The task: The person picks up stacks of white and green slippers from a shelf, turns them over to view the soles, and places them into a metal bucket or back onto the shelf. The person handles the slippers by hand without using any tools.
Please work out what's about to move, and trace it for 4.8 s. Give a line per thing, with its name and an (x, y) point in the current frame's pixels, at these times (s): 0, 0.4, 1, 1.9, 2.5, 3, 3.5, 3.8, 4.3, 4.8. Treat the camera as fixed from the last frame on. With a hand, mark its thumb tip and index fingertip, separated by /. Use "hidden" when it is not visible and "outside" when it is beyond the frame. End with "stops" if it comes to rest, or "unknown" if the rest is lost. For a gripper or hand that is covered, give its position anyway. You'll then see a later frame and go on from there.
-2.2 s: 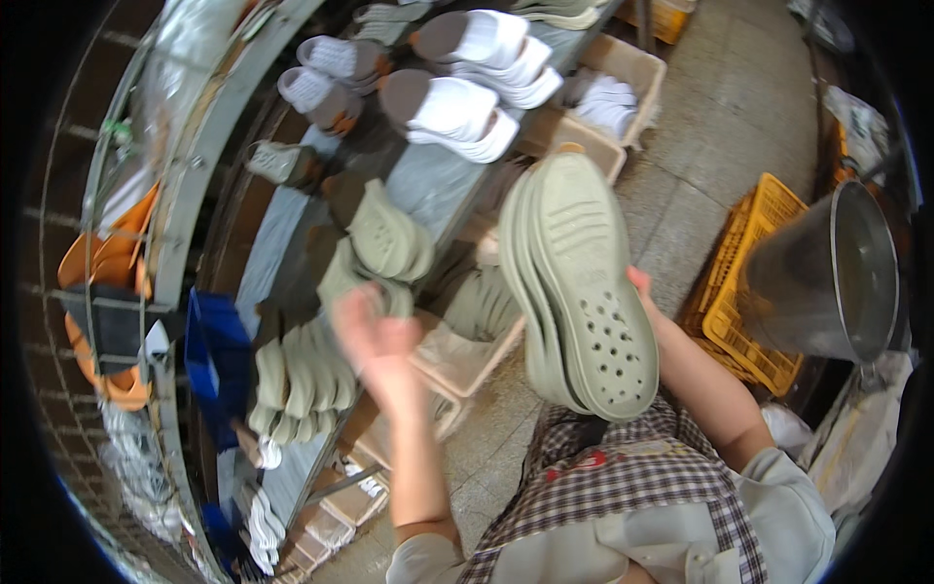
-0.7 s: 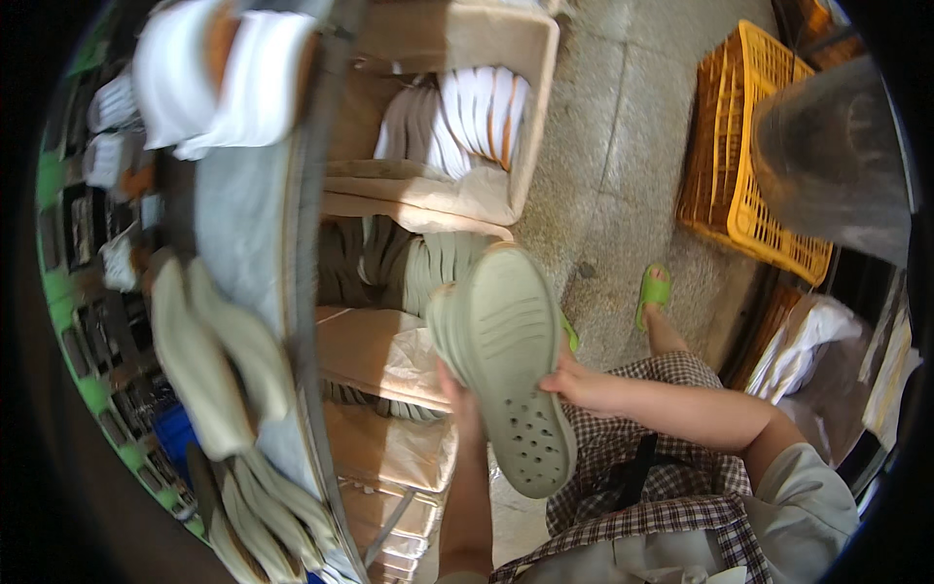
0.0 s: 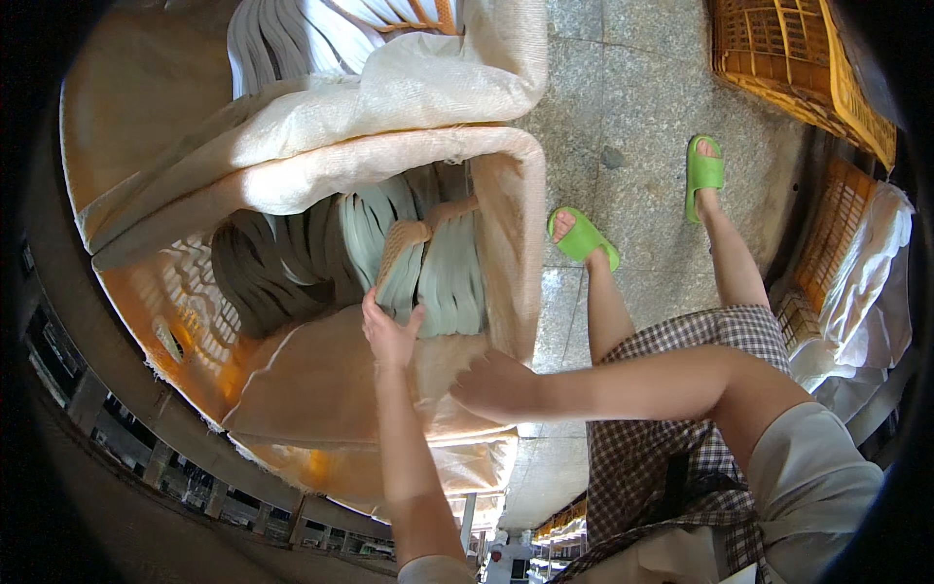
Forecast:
stack of green soles: (445, 277) (449, 276) (434, 305) (434, 305) (434, 305) hidden hidden hidden hidden hidden
stack of green soles: (397, 266) (403, 263) (381, 313) (381, 313) (381, 313) hidden hidden hidden hidden hidden
left hand: (418, 308)/(371, 286) (425, 291)/(380, 263) unknown
right hand: (479, 405)/(472, 393) (598, 439)/(590, 431) (823, 374)/(818, 357) (814, 378)/(813, 337) unknown

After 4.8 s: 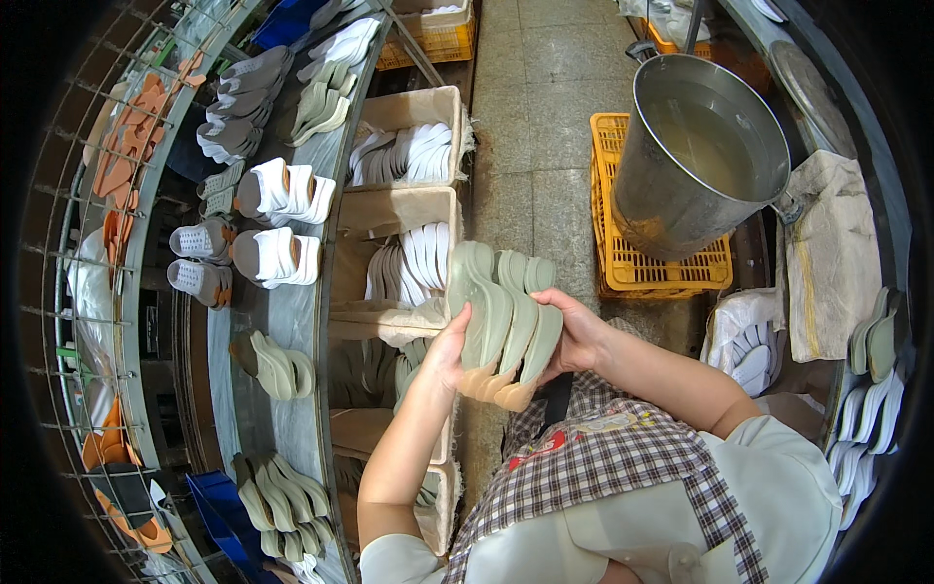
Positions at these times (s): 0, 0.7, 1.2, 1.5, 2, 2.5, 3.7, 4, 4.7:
stack of green soles with tan treads: (504, 324) (481, 304) (463, 286) (447, 281) (458, 315) (455, 301) (480, 292) (461, 297) (420, 332)
left hand: (467, 301)/(500, 306) (447, 297)/(445, 274) (445, 294)/(427, 271) (436, 299)/(436, 275) (442, 309)/(428, 280) (441, 307)/(452, 283) (366, 347)/(397, 304) (359, 351)/(389, 306) (400, 332)/(387, 319)
right hand: (536, 295)/(506, 320) (515, 300)/(512, 261) (513, 297)/(504, 270) (516, 319)/(503, 276) (526, 309)/(499, 254) (529, 318)/(526, 289) (543, 290)/(501, 287) (524, 294)/(482, 294) (469, 324)/(438, 309)

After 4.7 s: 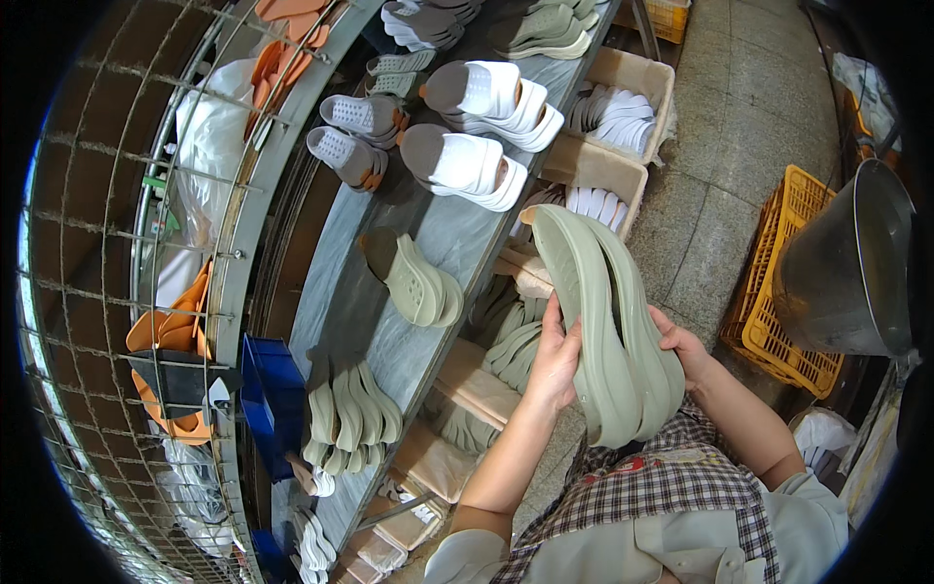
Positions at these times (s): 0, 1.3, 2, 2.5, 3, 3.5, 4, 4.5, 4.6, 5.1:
stack of green soles with tan treads: (606, 324) (679, 391) (595, 403) (515, 312) (523, 311) (531, 304) hidden hidden hidden hidden
stack of white and orange soles: (362, 118) (362, 118) (362, 118) (362, 118) (362, 118) (362, 118) (362, 118) (369, 127) (370, 128) (375, 136)
stack of green soles: (414, 279) (642, 382) (562, 452) (524, 329) (538, 325) (548, 311) hidden hidden hidden hidden
left hand: (587, 315)/(567, 288) (600, 378)/(522, 319) (514, 458)/(519, 439) (479, 339)/(467, 323) (514, 346)/(499, 318) (552, 337)/(541, 317) (528, 285)/(507, 246) (352, 142)/(357, 147) (359, 145)/(367, 151) (372, 135)/(369, 138)
right hand: (660, 342)/(626, 304) (676, 348)/(653, 364) (638, 355)/(636, 355) (678, 423)/(678, 426) (650, 422)/(650, 424) (666, 413)/(667, 414) (710, 389)/(709, 388) (687, 316)/(690, 316) (681, 302)/(685, 303) (671, 277)/(676, 277)

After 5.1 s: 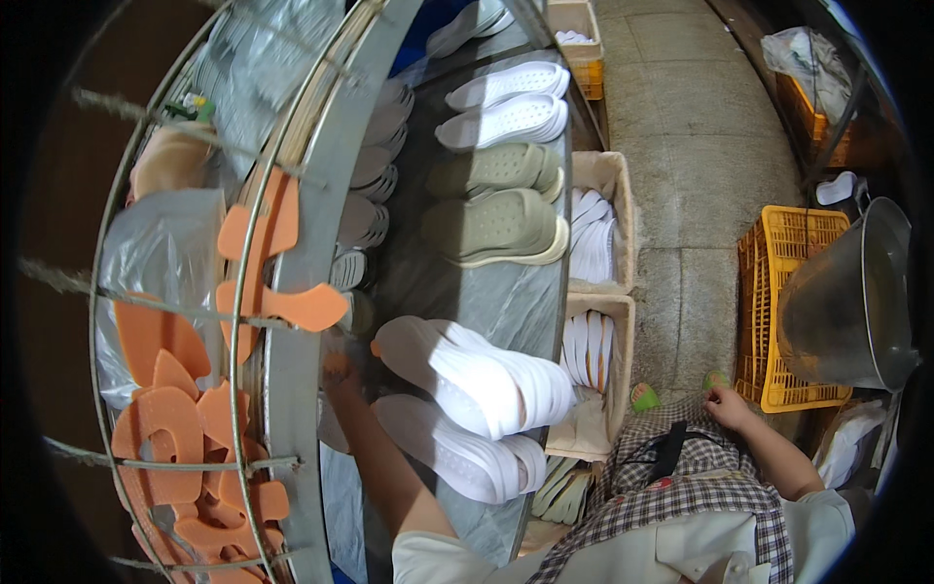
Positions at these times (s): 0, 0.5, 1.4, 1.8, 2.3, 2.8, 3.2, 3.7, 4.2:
stack of white and orange soles: (341, 355) (352, 328) (740, 322) (732, 329) (729, 331) (727, 331) (735, 327) (740, 323) (729, 288)
left hand: (338, 358)/(335, 357) (350, 392)/(376, 357) (742, 286)/(709, 256) (719, 286)/(718, 288) (715, 290)/(722, 294) (713, 291)/(718, 292) (723, 288)/(717, 284) (738, 286)/(717, 282) (749, 285)/(741, 261)
right hand: (706, 408)/(710, 402) (701, 362)/(697, 342) (797, 320)/(760, 334) (792, 320)/(748, 333) (786, 319)/(742, 335) (783, 320)/(740, 335) (787, 314)/(744, 336) (790, 313)/(748, 329) (804, 306)/(774, 267)

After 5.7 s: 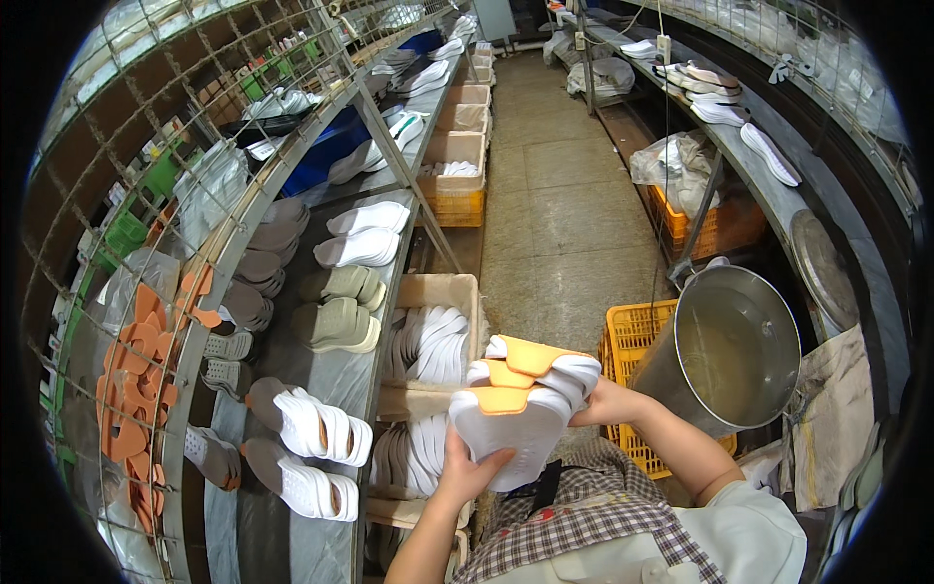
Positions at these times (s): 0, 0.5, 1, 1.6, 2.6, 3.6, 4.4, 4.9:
stack of white and orange soles: (522, 404) (520, 410) (512, 407) (510, 405) (529, 361) (492, 422) (486, 431) (479, 441)
stack of white and orange soles: (296, 420) (296, 420) (296, 420) (296, 420) (296, 420) (296, 420) (302, 417) (413, 438)
left hand: (513, 451)/(477, 409) (512, 453)/(477, 417) (505, 454)/(468, 413) (507, 447)/(474, 415) (398, 442)/(432, 398) (417, 451)/(440, 425) (351, 441)/(300, 417) (484, 505)/(413, 492)
right hand: (563, 428)/(544, 378) (561, 430)/(540, 381) (556, 425)/(535, 375) (550, 419)/(529, 372) (565, 344)/(524, 354) (530, 403)/(497, 414) (519, 411)/(490, 432) (484, 425)/(464, 428)

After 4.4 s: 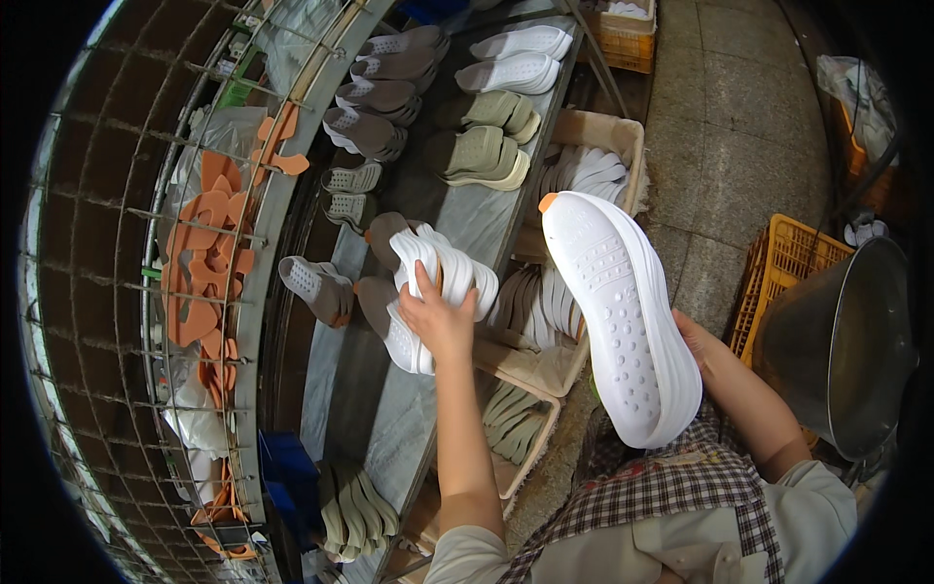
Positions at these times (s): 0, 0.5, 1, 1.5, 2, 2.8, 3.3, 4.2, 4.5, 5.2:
stack of white and orange soles: (623, 318) (613, 334) (675, 383) (670, 437) (529, 304) (506, 292) (507, 279) hidden hidden hidden
stack of white and orange soles: (420, 260) (541, 310) (624, 409) (622, 458) (481, 349) (486, 273) (491, 268) hidden hidden hidden
stack of white and orange soles: (317, 288) (317, 288) (317, 288) (317, 288) (317, 288) (317, 288) (317, 288) (317, 288) (338, 302) (361, 271)
left hand: (472, 293)/(416, 262) (590, 420)/(514, 408) (568, 368)/(567, 300) (580, 421)/(605, 405) (470, 349)/(464, 351) (491, 316)/(471, 301) (505, 279)/(491, 271) (351, 359)/(311, 356) (327, 330)/(331, 336) (369, 352)/(379, 336)
right hand: (666, 308)/(626, 318) (623, 308)/(599, 302) (658, 346)/(644, 359) (641, 405)/(645, 432) (605, 282)/(609, 279) (586, 319)/(587, 306) (587, 317)/(588, 310) (640, 386)/(642, 384) (664, 384)/(666, 379) (545, 310)/(545, 281)

